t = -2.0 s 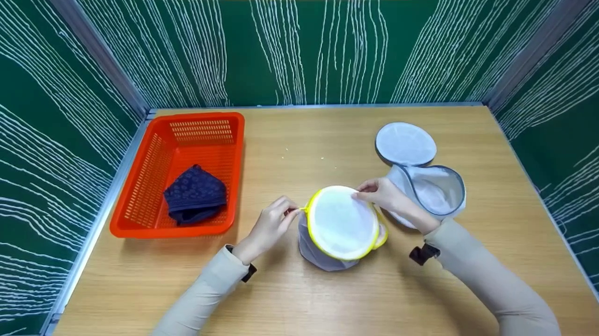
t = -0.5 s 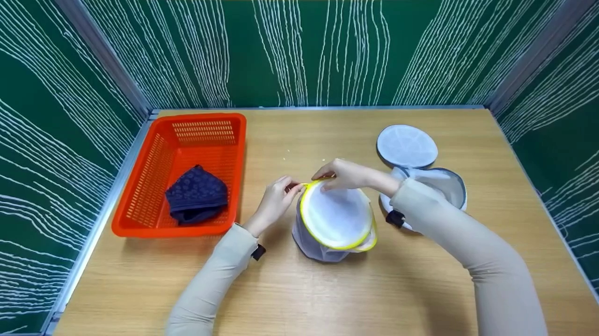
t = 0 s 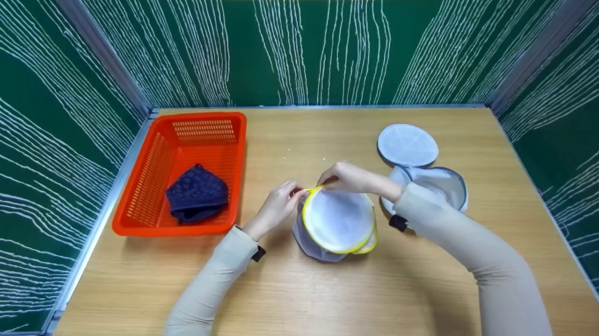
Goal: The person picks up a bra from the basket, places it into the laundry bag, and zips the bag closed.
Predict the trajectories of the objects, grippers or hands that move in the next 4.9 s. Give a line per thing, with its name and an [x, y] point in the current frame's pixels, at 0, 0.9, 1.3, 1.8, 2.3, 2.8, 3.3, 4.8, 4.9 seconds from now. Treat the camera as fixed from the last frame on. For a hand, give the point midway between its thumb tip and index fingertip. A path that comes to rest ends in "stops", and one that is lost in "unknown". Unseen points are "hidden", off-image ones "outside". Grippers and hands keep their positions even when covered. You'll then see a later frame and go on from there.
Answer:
left hand: [318, 191] [314, 203] [309, 211] [310, 218] [310, 218] [309, 208] [310, 194] [320, 188] [320, 189]
right hand: [331, 187] [343, 187] [348, 184] [354, 183] [355, 186] [356, 184] [345, 175] [336, 187] [337, 188]

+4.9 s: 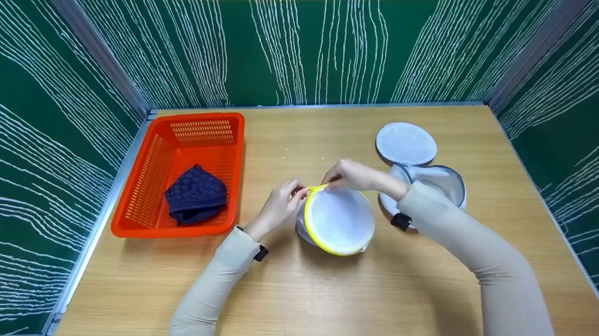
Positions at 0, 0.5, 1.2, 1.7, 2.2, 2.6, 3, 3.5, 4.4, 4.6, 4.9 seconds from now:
white mesh laundry bag with yellow zipper: [338, 219] [340, 221] [337, 222] [335, 215] [335, 220] [333, 215] [332, 210] [333, 206] [338, 209] stops
left hand: [318, 189] [314, 198] [309, 212] [309, 223] [307, 222] [303, 208] [303, 196] [306, 184] [317, 180] [318, 183] [315, 189]
right hand: [335, 187] [344, 186] [350, 186] [354, 182] [356, 186] [356, 180] [345, 170] [332, 168] [331, 178] [333, 180] [336, 180]

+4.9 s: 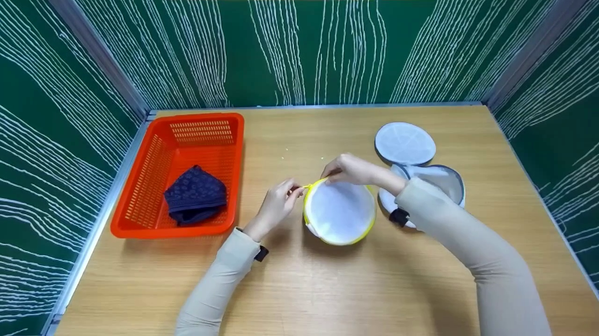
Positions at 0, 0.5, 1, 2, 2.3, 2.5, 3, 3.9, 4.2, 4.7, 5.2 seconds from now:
white mesh laundry bag with yellow zipper: [340, 211] [341, 209] [343, 207] [344, 206] [344, 207] [343, 205] [343, 205] [334, 192] [331, 182] [325, 157] [322, 140]
left hand: [314, 189] [309, 199] [312, 212] [318, 217] [318, 217] [318, 214] [320, 208] [316, 182] [314, 171] [309, 143] [307, 129]
right hand: [335, 180] [341, 176] [344, 174] [348, 170] [368, 167] [380, 174] [387, 193] [378, 174] [375, 164] [367, 141] [363, 125]

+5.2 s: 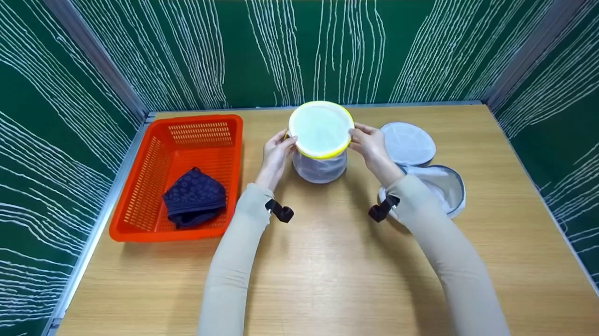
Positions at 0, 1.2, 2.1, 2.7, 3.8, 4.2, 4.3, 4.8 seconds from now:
left hand: [306, 130] [303, 122] [302, 122] [296, 129] [340, 155] [372, 171] [379, 175] [412, 190]
right hand: [363, 125] [358, 119] [359, 120] [369, 121] [405, 139] [432, 146] [440, 147] [467, 158]

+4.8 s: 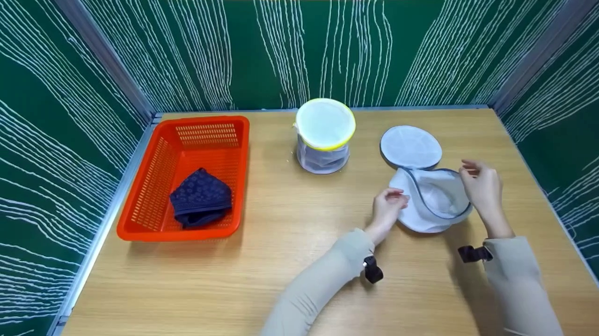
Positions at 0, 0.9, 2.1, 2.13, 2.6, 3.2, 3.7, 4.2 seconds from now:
white mesh laundry bag with gray zipper: [426, 186] [424, 186] [409, 190] [408, 189] [398, 192] [379, 202] [365, 213] [347, 217]
left hand: [418, 194] [435, 204] [405, 204] [403, 203] [387, 202] [367, 214] [352, 227] [332, 235]
right hand: [475, 162] [470, 185] [464, 188] [463, 188] [457, 190] [438, 197] [423, 204] [403, 211]

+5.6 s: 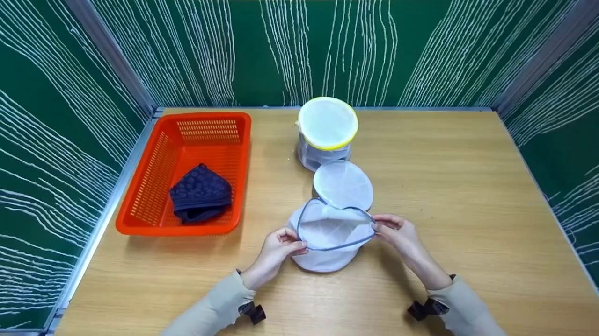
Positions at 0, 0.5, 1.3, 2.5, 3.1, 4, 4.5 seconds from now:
navy lace bra: [201, 194] [201, 194] [201, 194] [201, 194] [206, 195] [203, 186] [200, 181]
left hand: [315, 240] [304, 232] [261, 186] [234, 189] [229, 193] [228, 210] [228, 188]

